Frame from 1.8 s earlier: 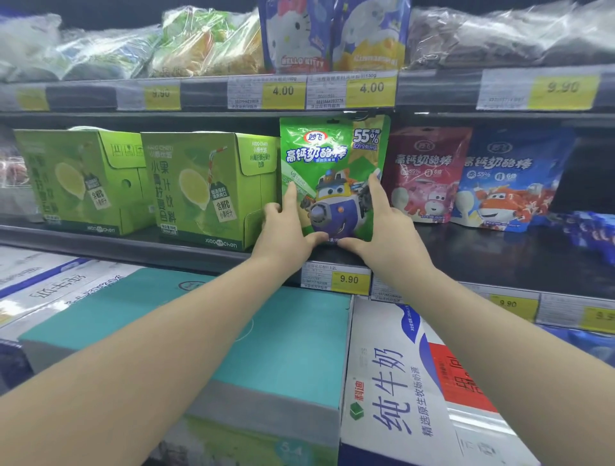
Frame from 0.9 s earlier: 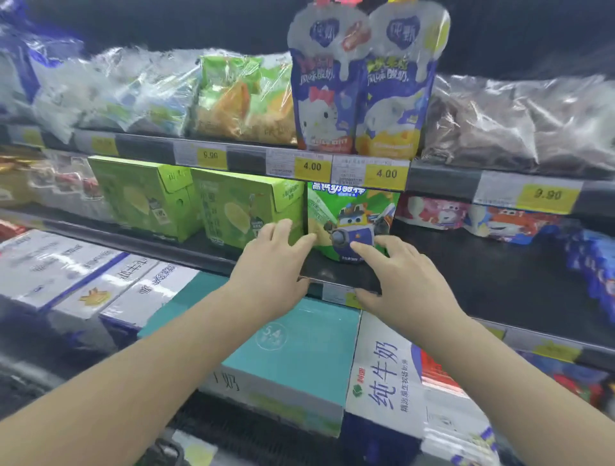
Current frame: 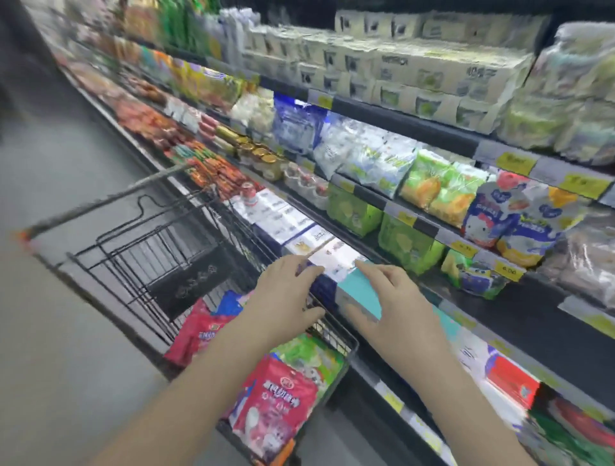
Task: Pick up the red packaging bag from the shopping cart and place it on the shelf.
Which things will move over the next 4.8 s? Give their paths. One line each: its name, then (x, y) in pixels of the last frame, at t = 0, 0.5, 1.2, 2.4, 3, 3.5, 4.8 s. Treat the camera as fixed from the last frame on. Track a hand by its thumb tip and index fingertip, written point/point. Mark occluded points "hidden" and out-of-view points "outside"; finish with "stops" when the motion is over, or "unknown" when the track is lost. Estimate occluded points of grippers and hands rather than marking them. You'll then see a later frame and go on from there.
red cheese stick pouch: hidden (233, 372) (233, 372) (233, 372) (233, 372) (231, 370) (258, 375)
red cheese stick pouch: (207, 336) (207, 336) (207, 336) (207, 336) (207, 336) (200, 334) (211, 348)
left hand: (327, 305)/(323, 260) (211, 334)/(203, 291) (103, 343)/(114, 304) (195, 318)/(216, 298) (189, 337)/(207, 316) (192, 333)/(198, 323) (203, 352)/(194, 351)
right hand: (346, 304)/(358, 258) (250, 331)/(254, 286) (150, 348)/(171, 310) (201, 333)/(234, 318) (209, 361)/(243, 367) (222, 363)/(245, 387) (240, 378)/(247, 381)

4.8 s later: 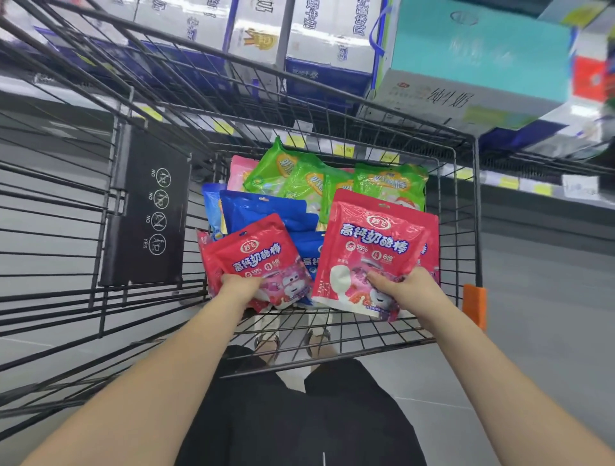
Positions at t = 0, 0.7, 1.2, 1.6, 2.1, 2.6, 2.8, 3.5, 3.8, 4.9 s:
red cheese stick pouch: (370, 255) (384, 267) (418, 250) (496, 206) outside outside outside outside outside outside
red cheese stick pouch: (258, 264) (299, 272) (286, 226) (309, 145) (511, 127) outside outside outside outside outside
left hand: (264, 278)/(243, 283) (301, 297)/(286, 283) (285, 245)/(279, 238) (297, 193)/(299, 184) (501, 197)/(478, 180) outside outside outside outside outside
right hand: (366, 276)/(370, 270) (382, 285)/(384, 272) (412, 276)/(406, 263) (511, 239)/(468, 234) outside outside outside outside outside outside

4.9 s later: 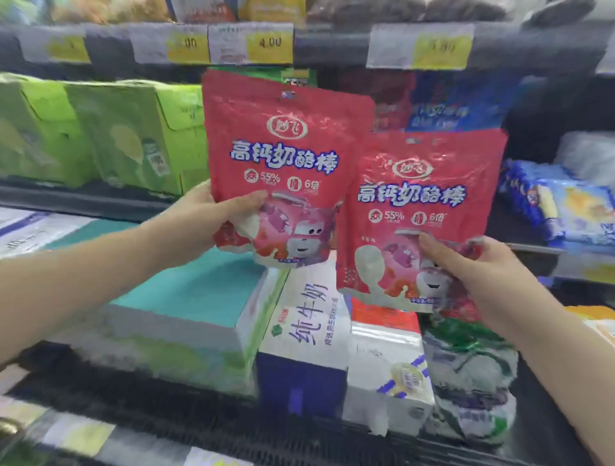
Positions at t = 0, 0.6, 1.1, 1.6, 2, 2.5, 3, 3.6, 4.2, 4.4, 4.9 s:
red cheese stick pouch: (415, 221) (399, 193) (388, 146) (379, 133) (379, 124) (374, 128) (417, 120) hidden hidden hidden hidden
red cheese stick pouch: (282, 170) (252, 185) (246, 185) (249, 184) (254, 183) (257, 186) (335, 155) (388, 151) (381, 137) (377, 134) (373, 133)
left hand: (264, 197)/(272, 188) (249, 202)/(257, 192) (245, 197)/(256, 190) (247, 199)/(258, 188) (254, 203)/(261, 191) (250, 215)/(264, 193) (323, 173)/(330, 170) (371, 174)/(340, 152) (367, 188)/(344, 120) (361, 180)/(340, 119) (357, 178)/(338, 121)
right hand: (421, 242)/(417, 244) (414, 214)/(405, 216) (391, 163)/(393, 166) (370, 174)/(384, 161) (358, 160)/(382, 152) (375, 160)/(396, 155) (410, 160)/(392, 156) (387, 191)/(422, 165) (383, 187)/(415, 120) (381, 184)/(408, 119) (378, 182)/(401, 120)

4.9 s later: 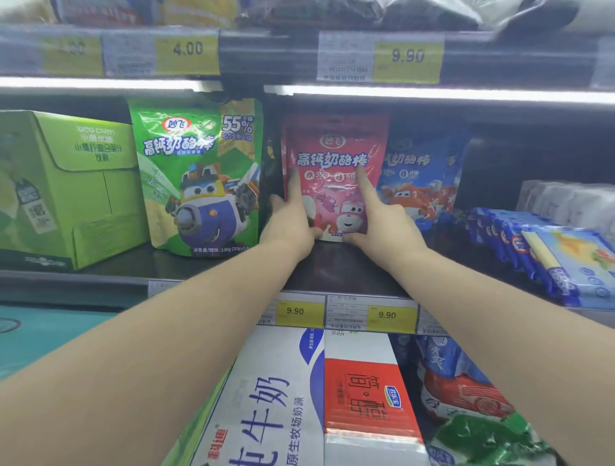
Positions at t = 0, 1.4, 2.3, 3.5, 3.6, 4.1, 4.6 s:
red cheese stick pouch: (333, 177) hidden (296, 180) stops

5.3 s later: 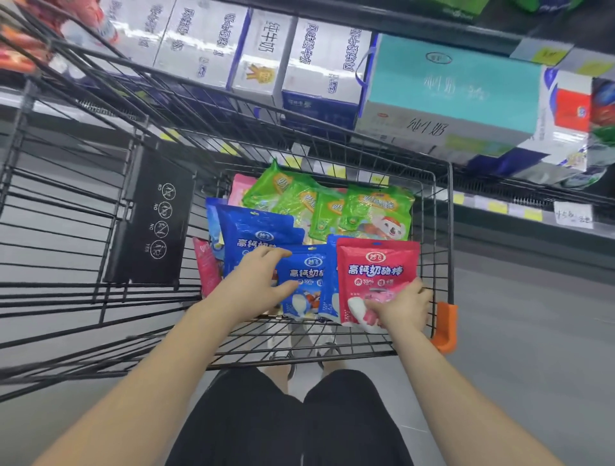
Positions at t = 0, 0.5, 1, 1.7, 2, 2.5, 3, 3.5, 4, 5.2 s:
red cheese stick pouch: (377, 282) (368, 282) (325, 265) (303, 269) (305, 264) (314, 266) (339, 280) (384, 281) (529, 290) outside
red cheese stick pouch: (207, 266) (207, 266) (209, 285) (232, 282) (238, 285) (257, 286) (280, 287) (292, 284) (375, 233) outside
left hand: (297, 279)/(291, 248) (247, 281)/(241, 254) (187, 281)/(188, 280) (242, 288)/(219, 282) (244, 290)/(227, 287) (248, 318)/(237, 298) (277, 314)/(265, 294) (282, 295)/(279, 288) (391, 292)/(369, 271) outside
right hand: (364, 304)/(412, 288) (367, 294)/(372, 292) (322, 273)/(325, 270) (298, 271)/(300, 269) (298, 267)/(301, 267) (308, 270)/(313, 264) (333, 286)/(338, 279) (383, 299)/(379, 290) (605, 357)/(526, 309) outside

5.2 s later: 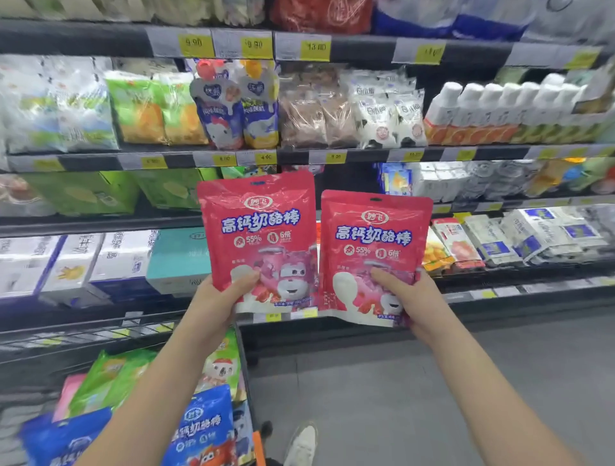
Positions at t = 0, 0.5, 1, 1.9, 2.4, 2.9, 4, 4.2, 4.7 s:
red cheese stick pouch: (374, 258) (362, 206) (346, 197) (335, 206) (324, 185) (316, 169) (311, 155) (311, 158) hidden
red cheese stick pouch: (260, 242) (282, 209) (276, 199) (265, 211) (266, 205) (265, 204) (263, 202) (267, 202) (310, 176)
left hand: (264, 279)/(258, 266) (290, 228)/(276, 228) (290, 214)/(272, 220) (271, 231)/(260, 218) (268, 225)/(260, 211) (266, 223)/(260, 210) (262, 222)/(259, 210) (269, 220)/(263, 209) (306, 186)/(305, 180)
right hand: (370, 275)/(377, 263) (359, 220)/(362, 208) (347, 207)/(349, 199) (334, 216)/(333, 208) (323, 198)/(323, 184) (314, 189)/(314, 178) (310, 180)/(316, 166) (314, 185)/(324, 170) (317, 203)/(334, 167)

